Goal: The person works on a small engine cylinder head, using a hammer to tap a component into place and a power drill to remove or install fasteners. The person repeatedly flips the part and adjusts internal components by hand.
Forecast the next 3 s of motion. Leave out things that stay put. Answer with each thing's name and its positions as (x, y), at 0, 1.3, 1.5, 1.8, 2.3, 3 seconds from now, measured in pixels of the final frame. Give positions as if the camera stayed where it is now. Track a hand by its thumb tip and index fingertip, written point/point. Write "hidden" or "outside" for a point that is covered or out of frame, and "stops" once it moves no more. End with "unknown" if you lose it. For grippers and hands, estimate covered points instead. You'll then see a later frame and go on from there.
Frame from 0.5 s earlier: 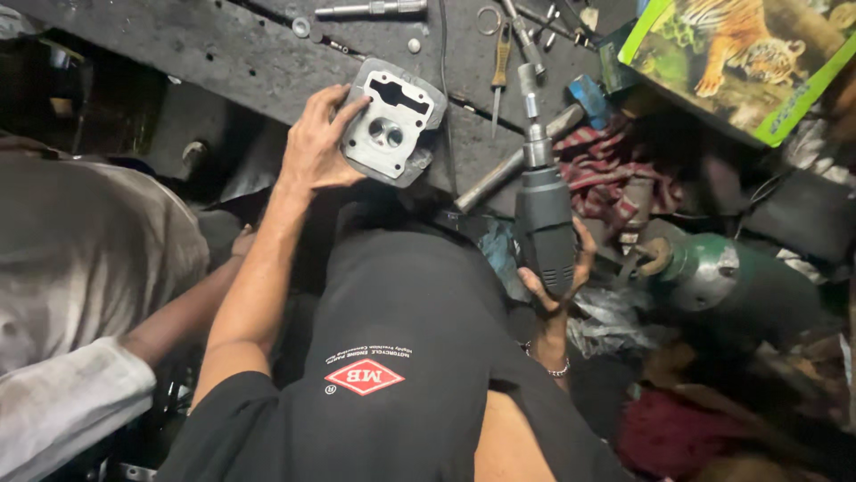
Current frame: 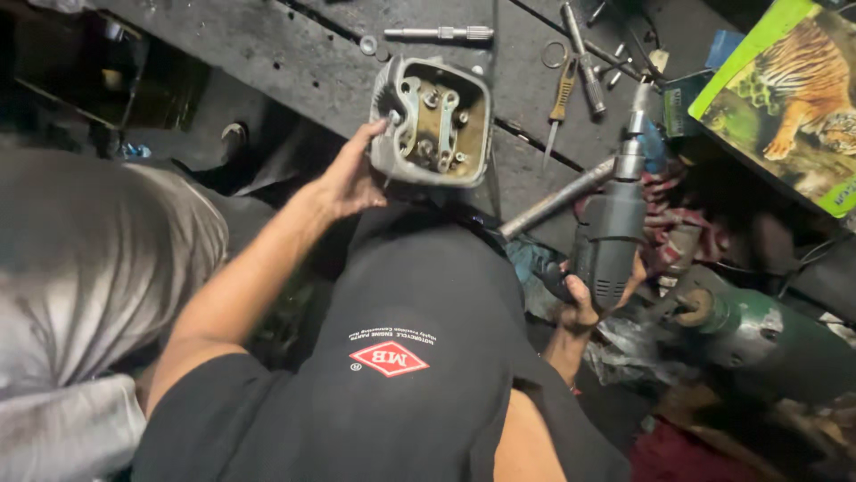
metal engine cylinder head: (433, 123) (399, 123) stops
gray power drill: (613, 230) (527, 63) (529, 66) (520, 75) stops
left hand: (379, 125)/(413, 149) (366, 172)/(363, 162) (365, 171)/(367, 159) (352, 181)/(342, 176) (344, 281)/(340, 281) (315, 357)/(321, 352)
right hand: (572, 277)/(624, 246) (497, 133)/(523, 57) (495, 136)/(524, 69) (504, 147)/(517, 114) (500, 295)/(503, 282) (480, 343)/(473, 339)

